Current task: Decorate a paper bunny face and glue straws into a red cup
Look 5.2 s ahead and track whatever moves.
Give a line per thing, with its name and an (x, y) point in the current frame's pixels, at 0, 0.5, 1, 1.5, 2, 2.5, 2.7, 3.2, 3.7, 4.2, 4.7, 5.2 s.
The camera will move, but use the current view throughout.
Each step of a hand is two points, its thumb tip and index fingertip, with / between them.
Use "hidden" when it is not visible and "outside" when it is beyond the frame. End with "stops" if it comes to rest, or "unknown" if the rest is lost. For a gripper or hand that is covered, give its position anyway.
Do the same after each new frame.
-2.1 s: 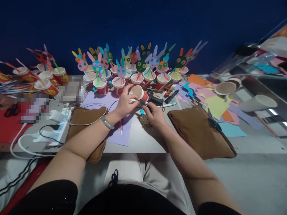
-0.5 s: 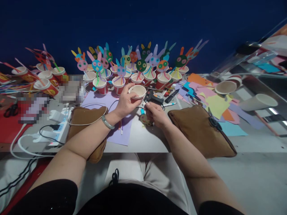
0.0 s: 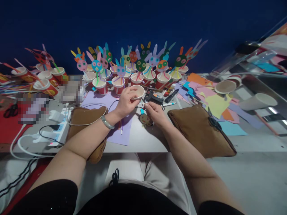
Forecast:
red paper cup: (137, 93) (137, 94) (141, 100) (139, 98) (138, 97) (139, 95) (139, 95) (139, 95) (138, 96) (138, 95) (138, 98) (141, 102)
small dark-handled scissors: (145, 103) (145, 103) (152, 100) (145, 103) (145, 102) (144, 103) (144, 103) (145, 104) (143, 105) (145, 102) (168, 92) (152, 104)
left hand: (138, 100)/(138, 101) (139, 99)/(138, 100) (142, 99)/(140, 95) (142, 98)/(137, 100) (140, 100)/(138, 100) (139, 101)/(139, 101) (139, 101)/(139, 101) (140, 100)/(139, 104) (138, 102)/(139, 104) (140, 101)/(140, 102) (139, 96)/(139, 95) (142, 99)/(141, 98)
right hand: (144, 103)/(145, 110) (143, 103)/(146, 110) (152, 98)/(152, 106) (144, 104)/(146, 109) (144, 102)/(145, 110) (143, 106)/(147, 110) (143, 105)/(146, 111) (143, 107)/(146, 110) (142, 107)/(146, 113) (144, 104)/(147, 109) (167, 89)/(158, 101) (150, 105)/(150, 107)

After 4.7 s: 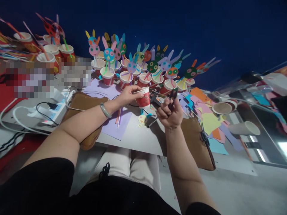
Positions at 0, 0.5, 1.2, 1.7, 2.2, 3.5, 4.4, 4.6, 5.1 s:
red paper cup: (143, 97) (144, 102) (142, 103) (142, 100) (143, 99) (144, 106) (144, 104) (145, 103) (147, 102)
small dark-handled scissors: (172, 99) (154, 106) (151, 107) (149, 107) (148, 108) (154, 108) stops
left hand: (145, 96)/(144, 94) (147, 100)/(145, 98) (145, 103)/(144, 103) (144, 102)/(143, 102) (141, 103)/(141, 104) (147, 104)/(143, 103) (148, 100)/(143, 100) stops
right hand: (173, 96)/(160, 105) (152, 107)/(151, 109) (148, 107)/(152, 110) (147, 108)/(151, 110) (146, 109)/(151, 110) (151, 107)/(154, 114) (152, 105)/(154, 109) stops

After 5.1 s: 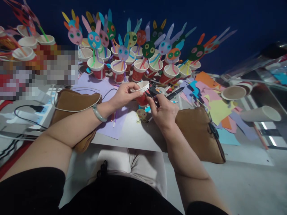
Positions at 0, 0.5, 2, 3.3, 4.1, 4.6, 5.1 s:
red paper cup: (143, 94) (143, 90) (141, 98) (139, 105) (137, 109) (137, 110) (140, 104)
left hand: (145, 93)/(139, 94) (147, 93)/(141, 95) (144, 92)/(140, 95) (142, 97)/(136, 99) (141, 100)/(136, 102) (139, 101)/(135, 102) (142, 97)/(140, 97)
right hand: (148, 97)/(152, 100) (148, 97)/(153, 102) (148, 98)/(153, 102) (148, 102)/(153, 106) (147, 105)/(154, 110) (147, 106)/(153, 111) (151, 103)/(155, 108)

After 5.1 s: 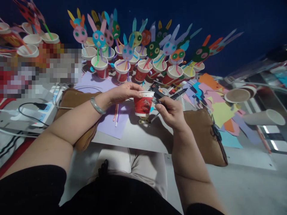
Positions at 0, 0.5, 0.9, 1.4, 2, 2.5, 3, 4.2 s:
red paper cup: (143, 104) (142, 104) (141, 101) (141, 99) (142, 100) (143, 101) (145, 101) (146, 101)
small dark-handled scissors: (158, 102) (154, 103) (153, 102) (152, 102) (153, 102) (154, 101) (156, 100) (156, 100)
right hand: (156, 104)/(159, 109) (149, 105)/(155, 109) (149, 103)/(154, 109) (148, 104)/(154, 108) (149, 105)/(154, 111) (151, 103)/(159, 112) (152, 101)/(160, 110) (152, 100)/(157, 108)

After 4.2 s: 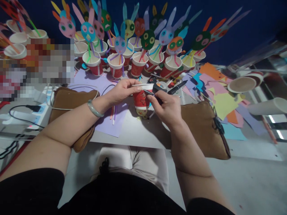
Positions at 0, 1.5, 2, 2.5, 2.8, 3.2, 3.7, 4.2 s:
red paper cup: (142, 97) (143, 95) (140, 94) (139, 102) stops
left hand: (144, 87)/(142, 90) (145, 88)/(143, 89) (140, 86)/(139, 86) (141, 92)/(139, 93) (141, 94)/(139, 95) (141, 95)/(139, 96) stops

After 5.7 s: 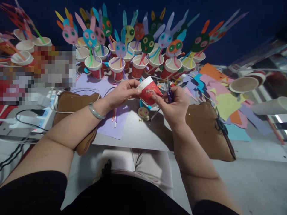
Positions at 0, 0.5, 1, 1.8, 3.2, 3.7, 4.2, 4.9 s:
red paper cup: (150, 91) (146, 88) (148, 84) (149, 86) (140, 103) (145, 93) (137, 83) (138, 86)
small dark-handled scissors: (169, 93) (156, 94) (153, 94) (154, 93) (163, 95) (165, 91) (154, 93) (151, 96)
left hand: (145, 91)/(141, 90) (146, 87)/(138, 89) (147, 88)/(137, 91) (147, 90)/(140, 93) (146, 89)/(143, 93) (147, 100)/(143, 85) (139, 91)/(137, 75) (136, 95)/(140, 79)
right hand: (151, 94)/(163, 96) (150, 95)/(155, 99) (146, 97)/(150, 95) (149, 95)/(152, 95) (150, 94)/(156, 94) (154, 91)/(158, 97) (150, 94)/(155, 101) (147, 97)/(153, 104)

